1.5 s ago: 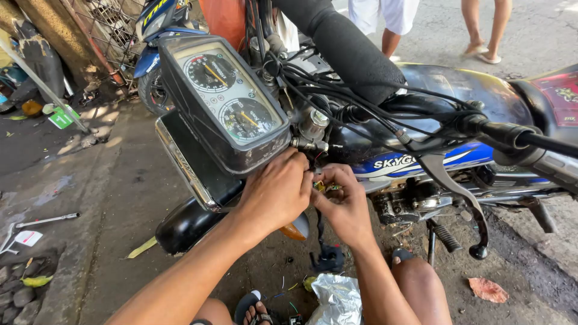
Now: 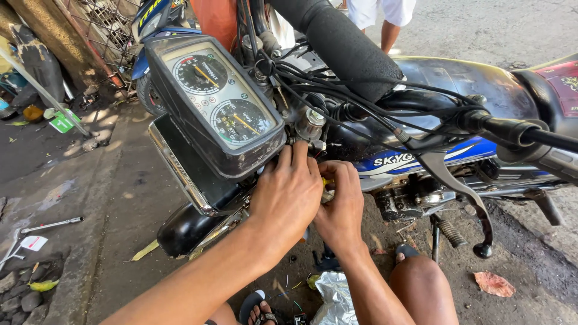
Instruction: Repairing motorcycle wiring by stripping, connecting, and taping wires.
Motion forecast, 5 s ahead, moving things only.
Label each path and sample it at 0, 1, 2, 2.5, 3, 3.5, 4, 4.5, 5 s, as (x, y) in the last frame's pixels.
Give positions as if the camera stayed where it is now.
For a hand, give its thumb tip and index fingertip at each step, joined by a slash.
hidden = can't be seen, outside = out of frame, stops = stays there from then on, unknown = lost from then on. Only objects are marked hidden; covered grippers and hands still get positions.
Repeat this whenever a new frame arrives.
black handlebar switch with cable and wires: (327, 260) (334, 263) (340, 258) (320, 250) (336, 260) (317, 245) (330, 258) (325, 244) (309, 266)
left hand: (300, 179)/(302, 171) (296, 185)/(303, 173) (303, 187)/(312, 178) (305, 176)/(305, 176) (308, 184)/(312, 176) (318, 169)/(317, 163) (300, 176)/(312, 160) (305, 173)/(314, 167) (305, 176)/(312, 168)
right hand: (306, 183)/(321, 173) (316, 184)/(319, 180) (317, 185)/(316, 187) (317, 181)/(314, 179) (315, 180)/(312, 182) (308, 180)/(315, 187) (311, 178)/(314, 176) (318, 179)/(312, 181) (320, 181)/(312, 184)

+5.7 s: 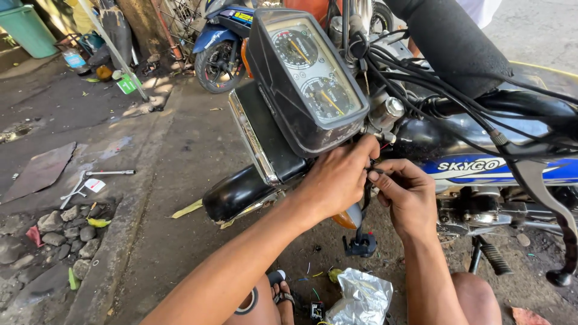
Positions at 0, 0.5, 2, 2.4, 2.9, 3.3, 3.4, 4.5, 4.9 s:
black handlebar switch with cable and wires: (360, 244) (354, 249) (369, 243) (361, 250) (373, 243) (359, 243) (355, 243) (375, 248) (368, 236)
left hand: (362, 174)/(376, 156) (363, 168)/(374, 155) (359, 171)/(367, 167) (368, 187)/(367, 167) (364, 177)/(370, 174) (365, 181)/(384, 165) (366, 177)/(383, 166) (371, 159)/(376, 148) (370, 160)/(375, 150)
right hand: (369, 173)/(376, 170) (372, 166)/(381, 165) (377, 164)/(368, 171) (380, 174)/(373, 172) (376, 164)/(368, 177) (380, 161)/(372, 175) (379, 161)/(370, 175) (375, 173)/(374, 170) (376, 169)/(386, 157)

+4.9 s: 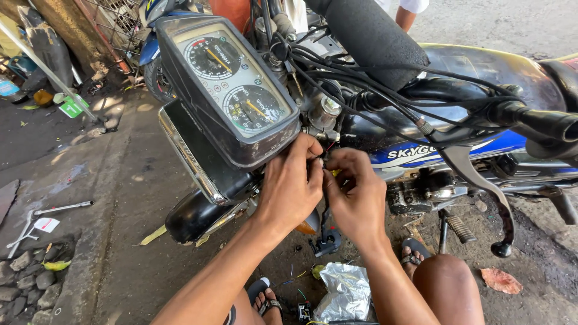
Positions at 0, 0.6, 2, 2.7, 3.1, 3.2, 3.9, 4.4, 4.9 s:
black handlebar switch with cable and wires: (326, 242) (339, 255) (310, 245) (343, 251) (326, 247) (322, 245) (313, 254) (322, 242) (331, 235)
left hand: (317, 163)/(320, 152) (308, 163)/(320, 138) (310, 178)/(321, 175) (309, 167)/(325, 162) (319, 162)/(321, 158) (319, 165)/(322, 162) (315, 176)/(315, 169) (306, 184)/(325, 144) (316, 168)/(326, 156)
right hand: (326, 171)/(333, 158) (327, 165)/(324, 159) (329, 179)/(323, 177) (327, 175)/(326, 173) (327, 173)/(330, 173) (326, 177)/(329, 173) (328, 172)/(327, 166) (322, 183)/(324, 181) (329, 168)/(332, 170)

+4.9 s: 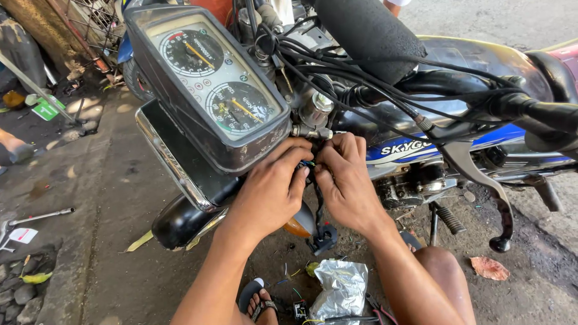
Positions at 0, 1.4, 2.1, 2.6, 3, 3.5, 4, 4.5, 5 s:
black handlebar switch with cable and wires: (323, 238) (342, 251) (292, 242) (324, 270) (319, 251) (316, 241) (309, 253) (311, 238) (320, 254)
left hand: (305, 169)/(315, 156) (306, 155)/(320, 150) (309, 164)/(317, 158) (308, 164)/(312, 163) (313, 163)/(314, 162) (314, 164)/(313, 165) (306, 166)/(317, 150) (304, 170)/(311, 161) (310, 163)/(320, 157)
right hand: (318, 168)/(321, 170) (347, 161)/(347, 174) (340, 164)/(339, 171) (333, 172)/(339, 189) (340, 161)/(332, 174) (328, 160)/(330, 176) (323, 169)/(333, 153) (312, 182)/(313, 176) (308, 186)/(308, 183)

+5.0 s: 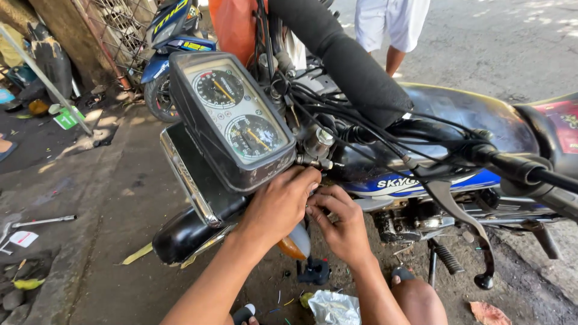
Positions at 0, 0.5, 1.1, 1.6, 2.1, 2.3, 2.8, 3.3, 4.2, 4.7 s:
black handlebar switch with cable and wires: (313, 272) (337, 265) (343, 273) (339, 271) (335, 275) (328, 268) (339, 272) (331, 272) (330, 269) (321, 277)
small yellow lighter: hidden hidden (343, 199) (338, 207) hidden hidden hidden (339, 212) (341, 211) (331, 211)
left hand: (310, 185)/(320, 181) (311, 189)/(325, 184) (312, 186)/(327, 177) (304, 185)/(318, 182) (305, 194)/(311, 185) (305, 197)/(312, 186) (304, 191)/(303, 198) (306, 190)/(309, 189) (307, 189)/(310, 186) (306, 195)/(311, 186)
right hand: (308, 207)/(307, 203) (325, 185)/(325, 181) (317, 192)/(320, 182) (322, 189)/(319, 188) (324, 191)/(320, 193) (317, 185)/(315, 189) (318, 187)/(317, 194) (323, 194)/(318, 181) (321, 193)/(318, 189) (320, 206)/(318, 195)

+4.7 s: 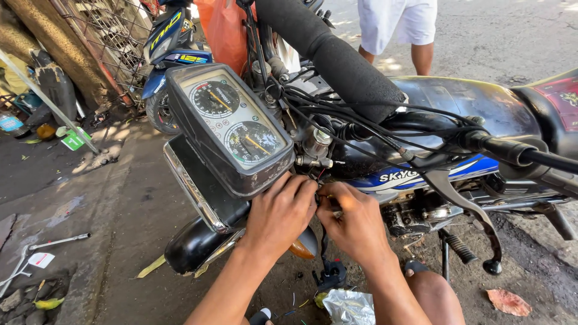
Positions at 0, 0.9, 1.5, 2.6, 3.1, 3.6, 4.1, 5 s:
black handlebar switch with cable and wires: (331, 275) (337, 265) (329, 262) (339, 266) (360, 275) (345, 270) (348, 272) (353, 268)
small yellow lighter: (335, 209) (334, 199) stops
left hand: (310, 195)/(314, 186) (310, 195)/(319, 192) (313, 200)/(316, 184) (299, 199)/(314, 176) (315, 198)/(326, 189) (321, 201)/(307, 199) (323, 188)/(312, 202) (321, 193)/(310, 195)
right hand: (324, 206)/(321, 195) (323, 190)/(322, 189) (323, 189)/(322, 190) (315, 195)/(315, 194) (319, 192)/(318, 195) (320, 194)/(319, 195) stops

